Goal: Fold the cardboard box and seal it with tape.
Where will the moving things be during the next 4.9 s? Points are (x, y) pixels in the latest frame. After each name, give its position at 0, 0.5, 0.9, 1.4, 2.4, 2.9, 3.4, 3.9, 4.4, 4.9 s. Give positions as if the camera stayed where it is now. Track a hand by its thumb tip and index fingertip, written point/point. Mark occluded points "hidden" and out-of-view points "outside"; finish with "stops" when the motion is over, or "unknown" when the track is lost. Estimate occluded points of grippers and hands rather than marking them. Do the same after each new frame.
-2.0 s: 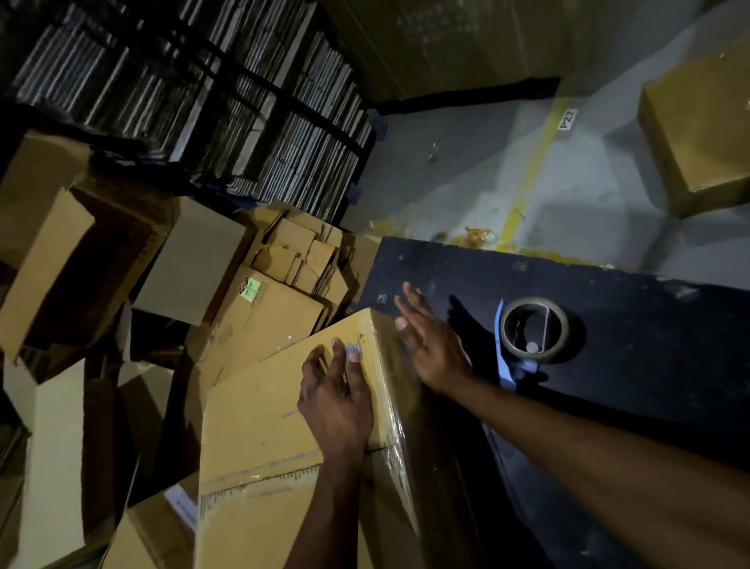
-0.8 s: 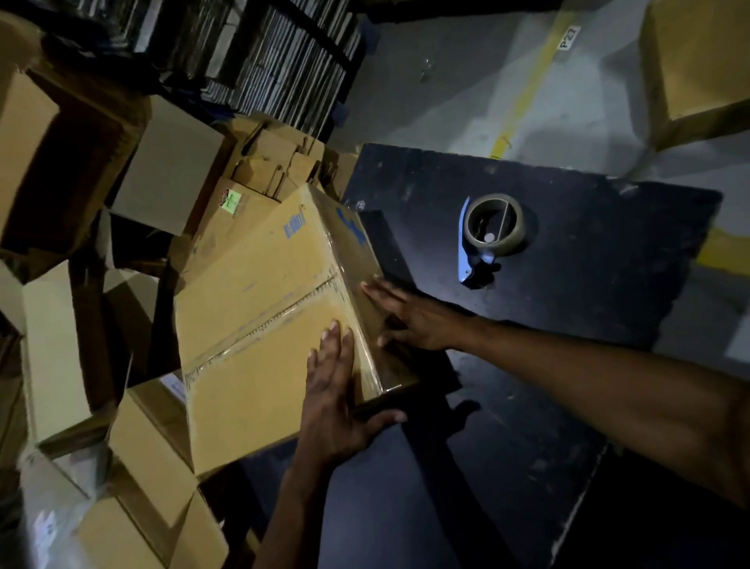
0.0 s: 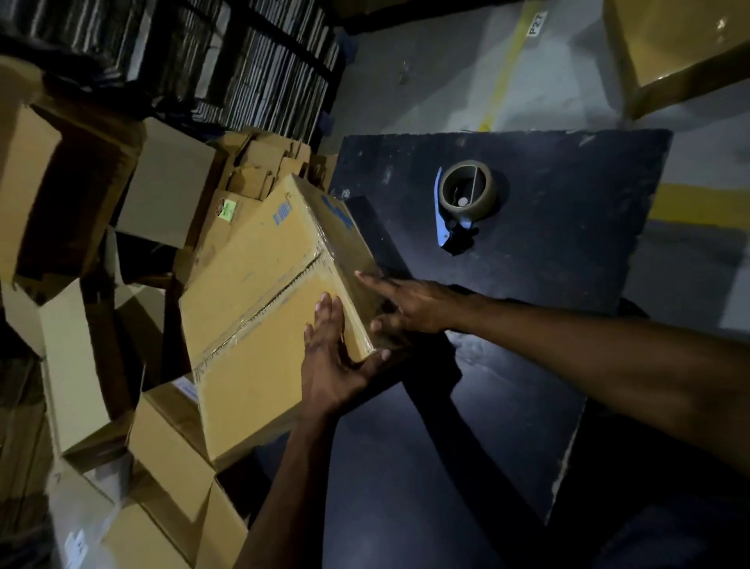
taped brown cardboard box: (281, 314) (286, 315) (287, 316) (283, 318) (332, 391) (346, 424) (316, 410) (335, 387) (318, 346) (294, 356)
left hand: (386, 348)/(334, 297) (387, 334)/(334, 298) (348, 331)/(335, 303) (369, 335)/(335, 308) (299, 479)/(287, 478) (399, 353)/(321, 378) (390, 475)/(321, 425) (347, 428)/(325, 435) (304, 419)/(304, 416) (376, 344)/(335, 348)
right hand: (373, 323)/(361, 268) (393, 327)/(390, 296) (391, 333)/(394, 299) (395, 333)/(391, 302) (397, 362)/(395, 340) (310, 302)/(277, 273) (386, 342)/(383, 318) (346, 308)/(324, 287) (366, 286)/(345, 251) (396, 223)/(376, 203)

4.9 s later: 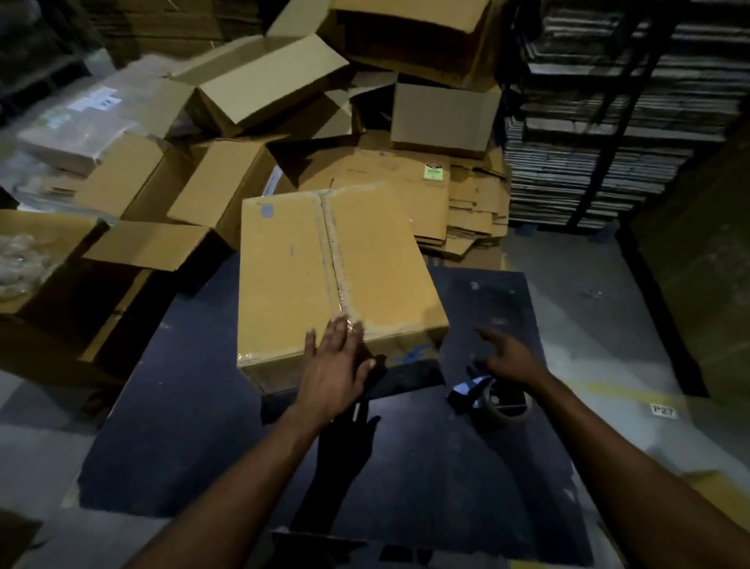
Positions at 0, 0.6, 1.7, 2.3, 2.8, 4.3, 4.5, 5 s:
blue tape dispenser with tape roll: (497, 399) (483, 418) (274, 366) (297, 348) (280, 347) (367, 338) (366, 337) (410, 325)
left hand: (370, 361)/(356, 324) (394, 384)/(384, 378) (239, 357)/(255, 365) (207, 354)/(219, 374) (229, 367)/(240, 378) (256, 382)/(265, 348) (272, 374)/(268, 348) (275, 379)/(266, 349)
right hand: (468, 352)/(478, 328) (489, 409)/(493, 402) (289, 399)/(253, 334) (312, 343)/(287, 345) (264, 352)/(276, 335) (351, 339)/(381, 324) (349, 337)/(372, 323) (411, 330)/(401, 319)

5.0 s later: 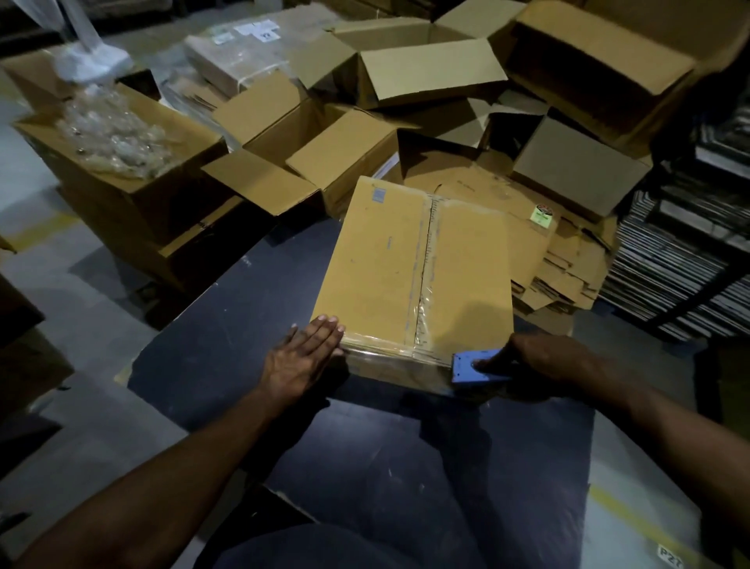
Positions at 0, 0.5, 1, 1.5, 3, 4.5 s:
taped brown cardboard box: (420, 285) (416, 283) (404, 289) (402, 284) (431, 298) (428, 283)
blue tape dispenser with tape roll: (487, 372) (488, 374) (477, 388) (525, 404) (521, 452) (548, 463)
left hand: (335, 359)/(336, 327) (390, 378)/(394, 332) (404, 376)/(426, 360) (443, 408)/(447, 371) (505, 403)/(509, 389) (543, 329)/(550, 318)
right hand: (488, 378)/(479, 360) (481, 370)/(501, 372) (495, 392)/(478, 374) (513, 395)/(515, 383) (534, 455)/(530, 445) (549, 362)/(569, 349)

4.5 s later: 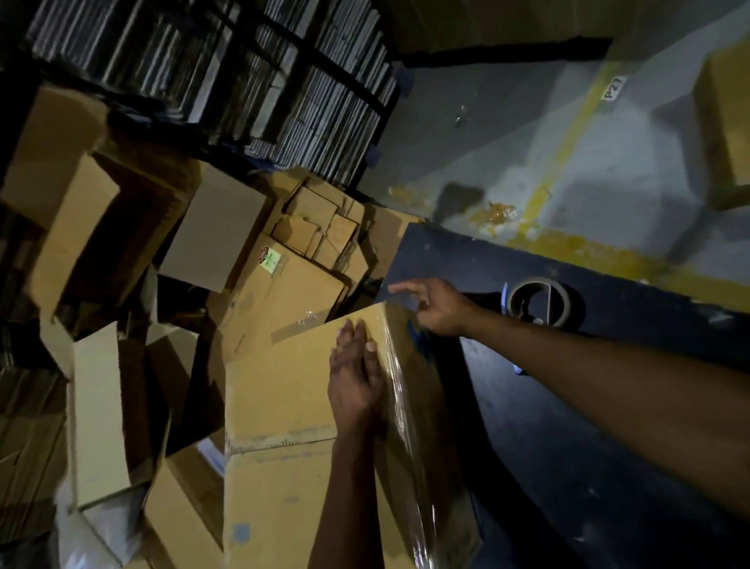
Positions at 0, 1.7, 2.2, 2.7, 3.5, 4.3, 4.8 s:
right hand: (411, 320)/(394, 291) (393, 366)/(405, 317) (401, 386)/(408, 335) (375, 381)/(376, 332) (438, 490)/(427, 399) (450, 503)/(434, 419) (439, 491)/(433, 419)

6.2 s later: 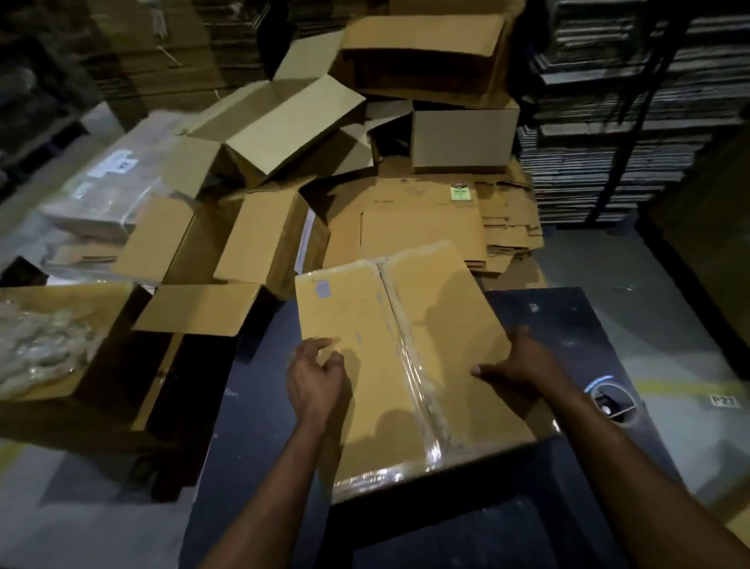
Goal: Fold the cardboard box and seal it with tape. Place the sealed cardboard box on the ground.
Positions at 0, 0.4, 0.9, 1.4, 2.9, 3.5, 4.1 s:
taped brown cardboard box: (412, 364) (405, 377) (379, 371) (532, 327) outside outside outside
left hand: (335, 357)/(334, 347) (337, 341)/(312, 336) (307, 345)/(277, 335) (429, 313)/(392, 281) outside outside outside
right hand: (472, 372)/(504, 343) (457, 327)/(478, 328) (448, 334)/(479, 312) (671, 322)/(707, 288) outside outside outside

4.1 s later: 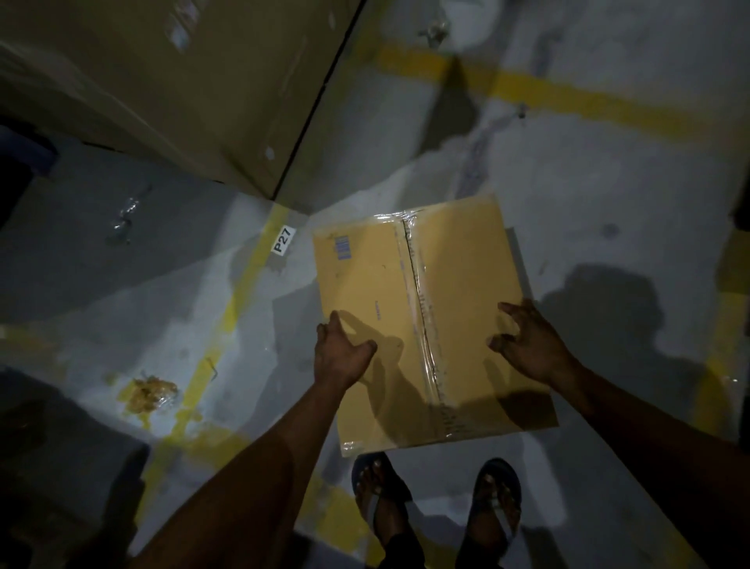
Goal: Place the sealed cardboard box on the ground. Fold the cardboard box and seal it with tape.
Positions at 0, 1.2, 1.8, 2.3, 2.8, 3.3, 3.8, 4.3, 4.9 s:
taped brown cardboard box: (428, 323) (399, 371) (399, 371) hidden hidden hidden hidden hidden hidden

